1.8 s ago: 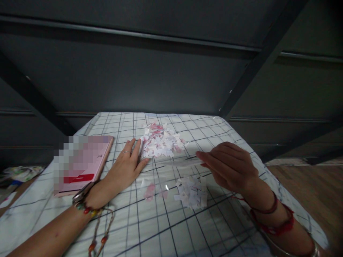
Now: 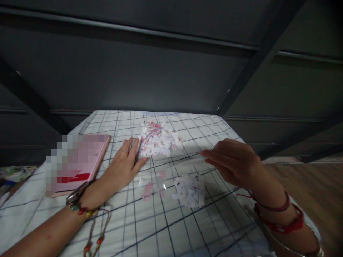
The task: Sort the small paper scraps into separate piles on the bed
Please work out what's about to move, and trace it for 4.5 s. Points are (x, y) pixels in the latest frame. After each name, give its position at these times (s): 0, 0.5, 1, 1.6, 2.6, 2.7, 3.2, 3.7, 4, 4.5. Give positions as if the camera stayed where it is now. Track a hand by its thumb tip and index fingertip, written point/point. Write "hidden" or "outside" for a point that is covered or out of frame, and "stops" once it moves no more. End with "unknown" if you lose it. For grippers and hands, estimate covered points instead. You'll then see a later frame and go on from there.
clear plastic ruler: (185, 161) (190, 152) (187, 152) (187, 151) (192, 156) (193, 154) (190, 159) (193, 164) (201, 159) (191, 153)
pink paper scrap: (162, 174) (155, 182) stops
white paper scrap: hidden hidden (167, 152) (168, 155) (171, 165) (171, 166) (174, 172) (178, 179) hidden hidden
right hand: (208, 159)/(201, 157) (210, 151)/(204, 147) (206, 150)/(200, 149) (208, 150)/(202, 148) (212, 152)/(205, 151) (213, 151)/(206, 149) (211, 153)/(203, 153) (214, 153)/(207, 159) (218, 150)/(211, 152) (209, 148)/(203, 148)

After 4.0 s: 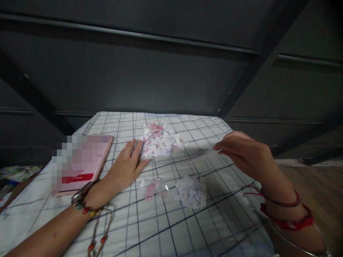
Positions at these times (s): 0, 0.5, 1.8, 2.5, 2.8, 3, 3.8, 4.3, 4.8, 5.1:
clear plastic ruler: (204, 159) (193, 153) (185, 165) (194, 156) (196, 145) (196, 144) (198, 144) (205, 146) (206, 148) (205, 150)
right hand: (221, 151)/(214, 153) (212, 149)/(205, 149) (206, 161)/(200, 161) (212, 153)/(207, 152) (214, 143)/(209, 142) (214, 143)/(208, 141) (218, 141)/(209, 141) (223, 141)/(215, 140) (223, 144)/(217, 142) (222, 145)/(215, 143)

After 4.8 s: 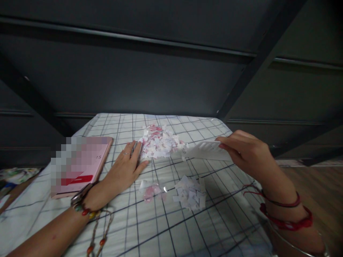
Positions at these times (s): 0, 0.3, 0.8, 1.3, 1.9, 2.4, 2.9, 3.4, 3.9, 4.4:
clear plastic ruler: (205, 150) (204, 151) (194, 152) (197, 153) (198, 155) (201, 151) (198, 158) (187, 165) (191, 158) (189, 153)
white paper scrap: hidden hidden (175, 160) (177, 161) (178, 161) (178, 161) (179, 166) (170, 169) stops
left hand: (148, 161)/(140, 143) (147, 161)/(141, 143) (147, 161)/(142, 143) (147, 161)/(143, 144) (148, 161)/(144, 144) (148, 161)/(144, 145) (148, 161)/(144, 145) (157, 175)/(168, 172) stops
right hand: (221, 145)/(215, 144) (220, 146)/(213, 145) (213, 149)/(205, 148) (218, 149)/(211, 147) (220, 150)/(212, 149) (221, 148)/(212, 146) (218, 153)/(209, 151) (210, 158)/(200, 160) (212, 155)/(204, 153) (208, 151)/(201, 150)

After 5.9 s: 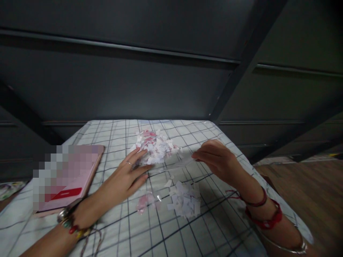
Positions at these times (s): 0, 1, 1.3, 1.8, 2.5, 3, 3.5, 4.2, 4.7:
clear plastic ruler: (181, 163) (183, 168) (184, 166) (186, 160) (195, 151) (200, 147) (196, 150) stops
right hand: (201, 155)/(194, 159) (202, 159)/(196, 164) (202, 160)/(196, 164) (208, 155)/(199, 158) (211, 147)/(206, 148) (214, 144)/(210, 143) (211, 145)/(206, 145) stops

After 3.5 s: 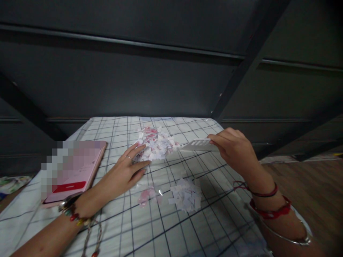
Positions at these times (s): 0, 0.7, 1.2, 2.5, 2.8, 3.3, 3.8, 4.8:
clear plastic ruler: (197, 146) (197, 145) (197, 146) (198, 148) (192, 151) (189, 153) (184, 156) (173, 169)
right hand: (213, 141)/(208, 141) (212, 141)/(207, 142) (212, 142)/(208, 143) (217, 142)/(211, 143) (215, 144)/(208, 145) (211, 145)/(204, 147) (204, 148)/(199, 150) (195, 160)/(189, 163)

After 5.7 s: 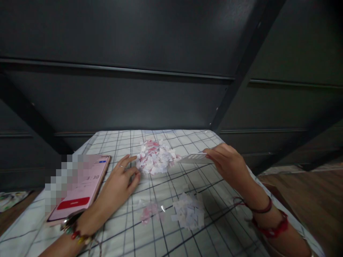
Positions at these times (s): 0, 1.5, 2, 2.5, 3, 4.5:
clear plastic ruler: (194, 158) (187, 166) (192, 165) (196, 164) (200, 162) (201, 172)
white paper scrap: hidden hidden hidden (179, 165) (181, 166) (191, 190)
left hand: (140, 174)/(139, 176) (142, 172)/(138, 158) (142, 173)/(139, 159) stops
right hand: (208, 155)/(202, 155) (204, 162)/(196, 163) (209, 160)/(201, 161) (214, 158)/(208, 161) (215, 157)/(209, 158) (219, 162)/(211, 168)

